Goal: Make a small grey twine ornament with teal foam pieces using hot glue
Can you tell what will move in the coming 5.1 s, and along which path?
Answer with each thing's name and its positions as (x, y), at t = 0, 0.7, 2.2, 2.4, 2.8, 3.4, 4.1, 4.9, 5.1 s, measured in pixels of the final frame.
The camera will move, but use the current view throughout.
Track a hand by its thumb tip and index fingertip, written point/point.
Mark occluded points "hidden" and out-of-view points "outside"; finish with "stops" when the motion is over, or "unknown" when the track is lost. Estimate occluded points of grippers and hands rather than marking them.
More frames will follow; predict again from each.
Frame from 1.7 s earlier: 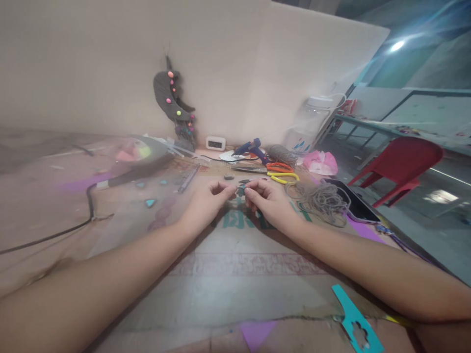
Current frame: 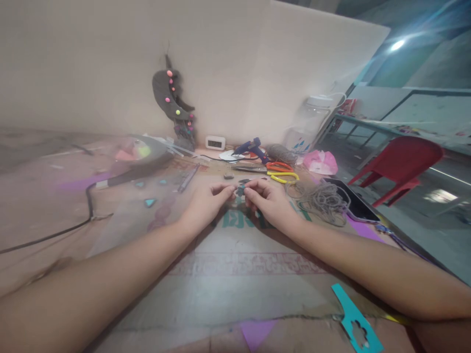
blue hot glue gun: (250, 147) (250, 147) (250, 147) (250, 147) (250, 147) (258, 136) (282, 174) (274, 194) (273, 194)
right hand: (242, 190)/(243, 192) (243, 187)/(242, 191) (258, 170)/(264, 181) (266, 167)/(264, 166) (257, 159)/(259, 149) (257, 151)/(262, 151) (272, 184)/(270, 191) (264, 201)/(271, 202) (263, 202)/(271, 202)

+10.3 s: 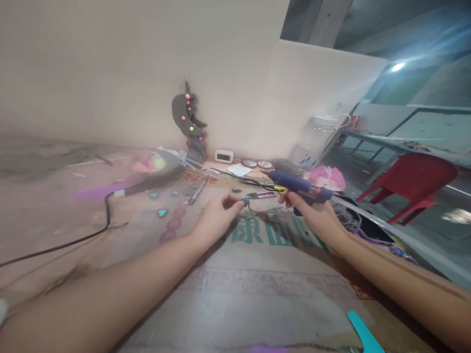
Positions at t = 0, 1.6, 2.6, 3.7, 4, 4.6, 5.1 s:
blue hot glue gun: (299, 184) (256, 163) stops
right hand: (288, 192)/(285, 202) (249, 201)/(261, 197) (250, 210)/(250, 196) (254, 203)/(251, 208) (252, 204)/(249, 209) (249, 204)/(248, 202) (249, 202)/(252, 205)

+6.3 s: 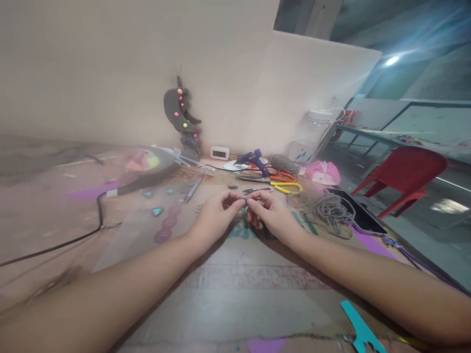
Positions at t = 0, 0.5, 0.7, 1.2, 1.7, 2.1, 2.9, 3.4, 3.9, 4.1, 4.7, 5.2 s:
left hand: (244, 201)/(244, 204) (246, 201)/(244, 201) (247, 201)/(245, 204) (246, 202)/(246, 206) (247, 200)/(244, 207) (243, 196)/(244, 203) (243, 200)/(241, 204) (244, 199)/(242, 204) (245, 198)/(244, 198) (245, 198)/(244, 203) (242, 196)/(243, 203) (235, 189)/(233, 206)

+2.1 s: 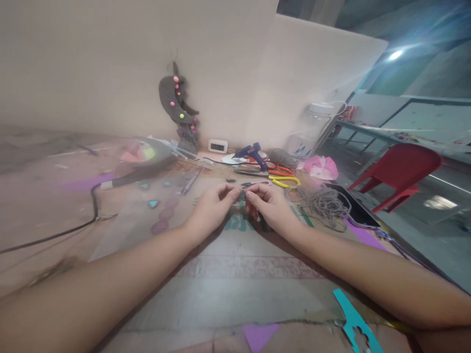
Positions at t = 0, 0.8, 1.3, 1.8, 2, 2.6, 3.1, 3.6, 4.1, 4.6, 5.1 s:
left hand: (241, 189)/(241, 196) (241, 192)/(239, 197) (242, 192)/(240, 197) (243, 191)/(242, 191) (243, 191)/(242, 196) (240, 189)/(241, 196) (233, 182)/(230, 199) (239, 190)/(237, 193) (241, 189)/(240, 193) (243, 193)/(241, 196) (242, 195)/(238, 195)
right hand: (243, 192)/(245, 197) (247, 187)/(249, 196) (245, 189)/(248, 194) (244, 191)/(247, 197) (243, 193)/(245, 199) (242, 194)/(245, 199) (245, 191)/(247, 197) (246, 190)/(247, 196) (244, 192)/(246, 197) (244, 192)/(245, 197) (262, 178)/(259, 175)

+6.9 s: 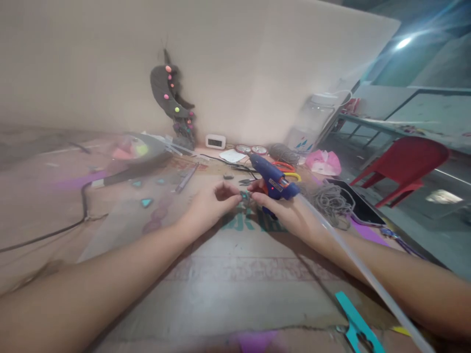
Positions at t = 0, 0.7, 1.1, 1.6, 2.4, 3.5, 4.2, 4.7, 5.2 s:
blue hot glue gun: (272, 176) (263, 186) (274, 182) (299, 164) (274, 192) (273, 194) (272, 194) (293, 162) (247, 139)
grey twine and teal foam ornament: (245, 196) (246, 197) (248, 201) (240, 192) (237, 188) stops
left hand: (243, 198)/(237, 198) (245, 197)/(240, 203) (245, 202)/(240, 207) (240, 192)/(233, 201) (235, 189)/(230, 198) stops
right hand: (253, 191)/(258, 193) (247, 203)/(251, 203) (256, 194)/(260, 198) (280, 175)/(277, 185) (264, 201)/(275, 213) (263, 202)/(259, 198) (260, 203)/(257, 194) (278, 171)/(276, 189) (243, 148)/(249, 148)

